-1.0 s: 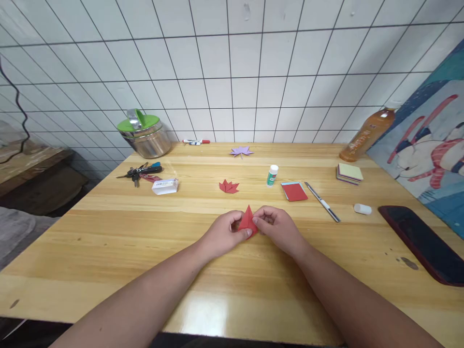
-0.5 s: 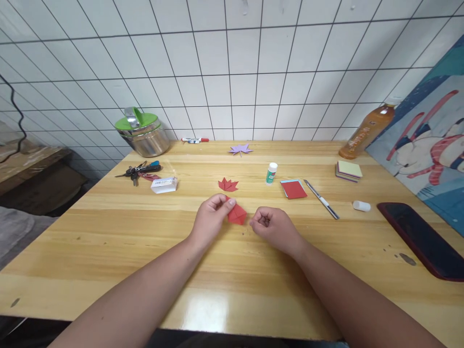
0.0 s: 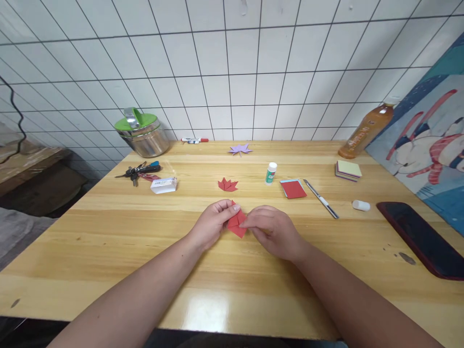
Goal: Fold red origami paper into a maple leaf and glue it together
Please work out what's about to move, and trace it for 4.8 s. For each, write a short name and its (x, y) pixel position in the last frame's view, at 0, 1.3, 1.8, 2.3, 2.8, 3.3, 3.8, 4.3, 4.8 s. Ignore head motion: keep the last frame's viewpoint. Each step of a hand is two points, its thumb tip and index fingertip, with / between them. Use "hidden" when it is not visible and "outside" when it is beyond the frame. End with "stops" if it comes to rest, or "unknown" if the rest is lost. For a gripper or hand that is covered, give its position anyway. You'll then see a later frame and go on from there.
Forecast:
folded red origami paper triangle: (237, 223) (246, 206) (246, 207) (247, 207) (245, 208) (249, 213) (247, 219) (249, 226) (247, 221)
left hand: (242, 207)/(237, 214) (250, 215)/(250, 223) (249, 216)/(248, 222) (247, 216)/(247, 223) (249, 215)/(245, 222) (247, 219)/(244, 229) (254, 226)/(253, 231) (255, 232)/(252, 239) (254, 225)/(251, 233)
right hand: (254, 228)/(240, 228) (254, 213)/(254, 214) (251, 215)/(250, 201) (252, 213)/(255, 220) (250, 218)/(256, 221) (252, 215)/(248, 210) (249, 216)/(250, 218) (249, 216)/(256, 223) (251, 212)/(252, 215)

